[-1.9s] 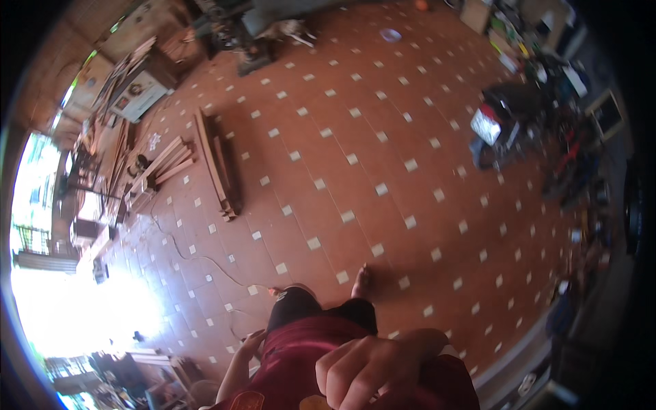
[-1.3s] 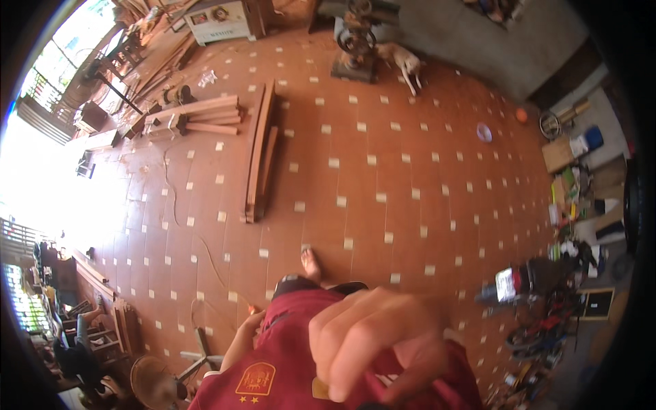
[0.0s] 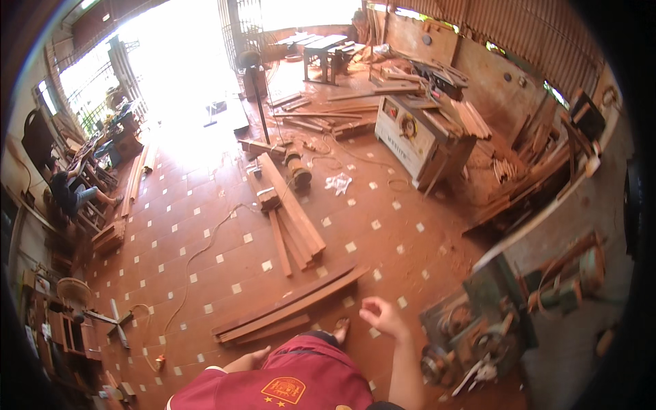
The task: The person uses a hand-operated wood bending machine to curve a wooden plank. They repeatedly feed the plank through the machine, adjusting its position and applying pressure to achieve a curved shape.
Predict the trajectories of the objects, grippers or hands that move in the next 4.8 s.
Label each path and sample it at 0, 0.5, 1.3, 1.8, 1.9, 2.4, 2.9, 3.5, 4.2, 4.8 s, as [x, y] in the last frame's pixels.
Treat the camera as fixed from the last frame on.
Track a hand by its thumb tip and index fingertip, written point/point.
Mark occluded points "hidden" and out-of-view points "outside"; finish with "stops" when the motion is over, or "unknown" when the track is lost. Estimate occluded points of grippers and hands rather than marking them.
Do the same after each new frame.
left hand: [277, 344]/[277, 355] [366, 267]/[354, 275] [379, 194]/[385, 203] [395, 151]/[391, 162] [394, 147]/[393, 158] [384, 133]/[377, 141] [379, 94]/[372, 90] [387, 101]/[377, 95] [388, 102]/[378, 95] [383, 99]/[376, 95]
right hand: [358, 314]/[362, 305] [397, 285]/[403, 292] [424, 191]/[425, 202] [417, 164]/[421, 169] [417, 163]/[419, 169] [414, 125]/[412, 132] [422, 110]/[422, 115] [433, 106]/[438, 110] [430, 109]/[433, 110] [429, 110]/[433, 115]

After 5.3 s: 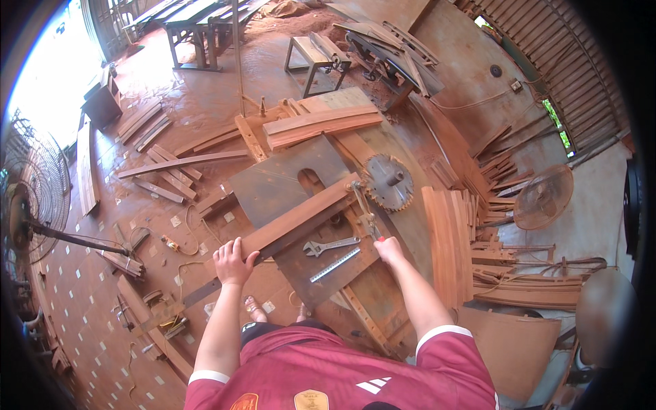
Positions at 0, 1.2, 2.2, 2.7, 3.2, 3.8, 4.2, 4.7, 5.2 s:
curved wooden plank: [295, 217] [314, 238] [318, 244] [316, 247] [312, 243] [288, 239] [284, 232] stops
red-handled toggle clamp: [370, 222] [382, 245] [386, 257] [386, 256] [381, 250] [378, 234] [378, 225] [380, 219] [377, 215]
sliding metal table with fence: [310, 217] [321, 241] [329, 252] [328, 251] [325, 247] [317, 233] [312, 223] [307, 222] [306, 221]
left hand: [257, 252]/[238, 238] [269, 277]/[251, 266] [264, 286]/[246, 274] [271, 287]/[253, 276] [270, 281]/[251, 270] [265, 265]/[245, 254] [262, 257]/[242, 245] stops
right hand: [375, 243]/[380, 249] [384, 264]/[389, 269] [384, 272]/[384, 277] [387, 272]/[389, 277] [383, 265]/[386, 270] [382, 251]/[387, 256] [383, 244]/[388, 248] [385, 239]/[392, 244] [385, 236]/[389, 243]

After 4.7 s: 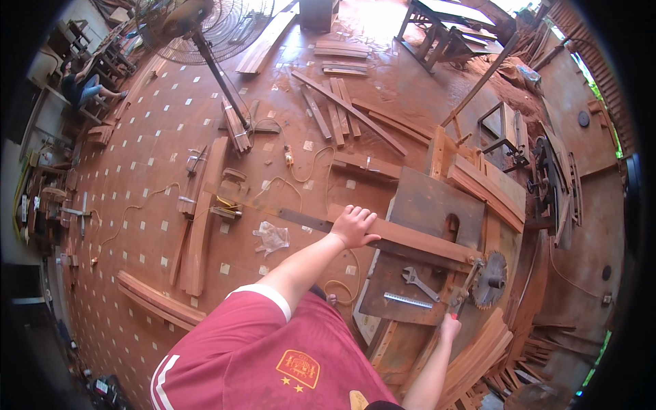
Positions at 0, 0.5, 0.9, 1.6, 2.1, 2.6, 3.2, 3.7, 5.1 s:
curved wooden plank: [406, 236] [405, 234] [408, 237] [408, 236] [409, 238] [408, 240] [420, 239] [418, 223] [415, 249]
sliding metal table with fence: [422, 248] [422, 246] [419, 250] [421, 249] [419, 251] [425, 255] [426, 255] [430, 266] [428, 268]
left hand: [378, 237]/[373, 215] [379, 236]/[373, 214] [383, 239]/[375, 217] [386, 238]/[378, 217] [386, 241]/[378, 220] [386, 243]/[379, 223] [367, 231]/[363, 209] [365, 219]/[360, 198] [372, 247]/[366, 225]

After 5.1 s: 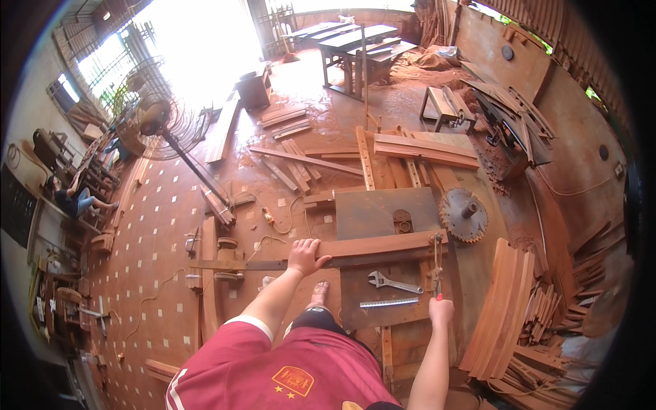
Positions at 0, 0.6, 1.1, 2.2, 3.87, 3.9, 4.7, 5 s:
curved wooden plank: [369, 245] [372, 245] [373, 246] [359, 245] [359, 232] [359, 231] [359, 225] [355, 226]
red-handled toggle clamp: [438, 278] [436, 278] [435, 278] [440, 268] [439, 263] [439, 262] [439, 257] [439, 256]
sliding metal table with fence: [390, 256] [389, 256] [390, 256] [382, 251] [382, 239] [382, 237] [380, 232] [379, 231]
left hand: [329, 258]/[317, 242] [327, 257]/[316, 241] [326, 257]/[316, 241] [331, 255]/[319, 239] [328, 242]/[317, 227] [328, 241]/[317, 226] [327, 236]/[316, 220] [327, 235]/[315, 220]
right hand: [434, 298]/[437, 305] [432, 299]/[436, 308] [432, 299]/[434, 307] [438, 295]/[441, 302] [435, 284]/[437, 292] [434, 284]/[437, 291] stops

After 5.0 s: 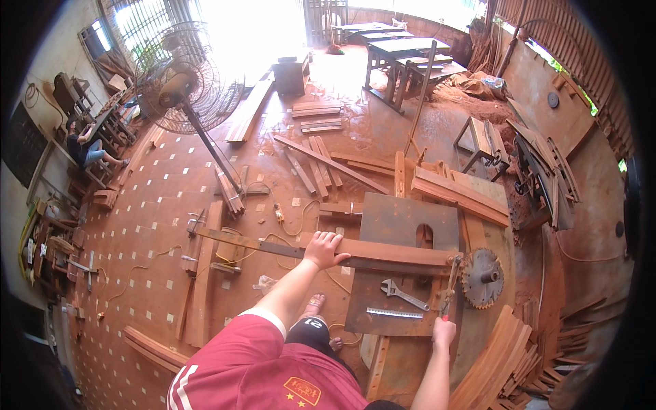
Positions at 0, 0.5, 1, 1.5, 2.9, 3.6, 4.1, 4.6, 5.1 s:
curved wooden plank: [379, 251] [378, 252] [389, 261] [385, 270] hidden [394, 290] [395, 287] [369, 290] [355, 269]
red-handled toggle clamp: [449, 296] [448, 295] [440, 305] [437, 314] [440, 340] [462, 334] [460, 330] [453, 343] [453, 343]
sliding metal table with fence: [404, 263] [402, 264] [398, 276] [395, 284] [402, 304] stops
left hand: [349, 255]/[340, 236] [347, 255]/[338, 236] [342, 264]/[333, 246] [338, 273]/[331, 254] unknown
right hand: [439, 319]/[439, 325] [439, 318]/[439, 324] [432, 326]/[432, 334] [430, 337]/[430, 345] [437, 359]/[431, 371] [460, 341]/[458, 346] [459, 339]/[457, 343] [399, 345]/[414, 342] [369, 309]/[396, 290]

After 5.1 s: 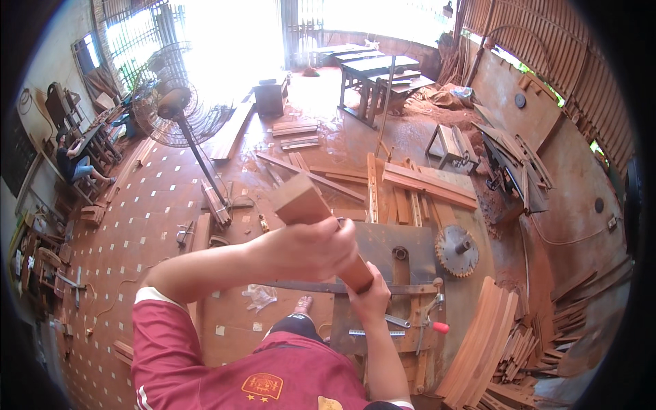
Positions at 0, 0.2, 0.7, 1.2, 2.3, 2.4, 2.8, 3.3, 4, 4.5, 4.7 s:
curved wooden plank: [328, 236] [349, 236] [422, 265] [367, 250] [386, 276] [386, 275] [376, 277] [375, 278] [371, 277] [362, 279] [361, 278]
left hand: [326, 249]/[343, 241] [341, 296]/[332, 252] [333, 308]/[339, 276] [301, 278]/[292, 259] [351, 283]/[343, 269] [351, 283]/[344, 269] [347, 289]/[343, 264] [343, 295]/[340, 266] [344, 297]/[340, 267] stops
right hand: [347, 283]/[368, 262] [352, 285]/[378, 265] [329, 301]/[355, 261] [446, 316]/[464, 312] [439, 325]/[438, 330] [438, 325]/[437, 330] [435, 343]/[430, 345] [426, 350]/[421, 347] [434, 278]/[437, 295] [433, 275]/[436, 287] [434, 276]/[436, 284]

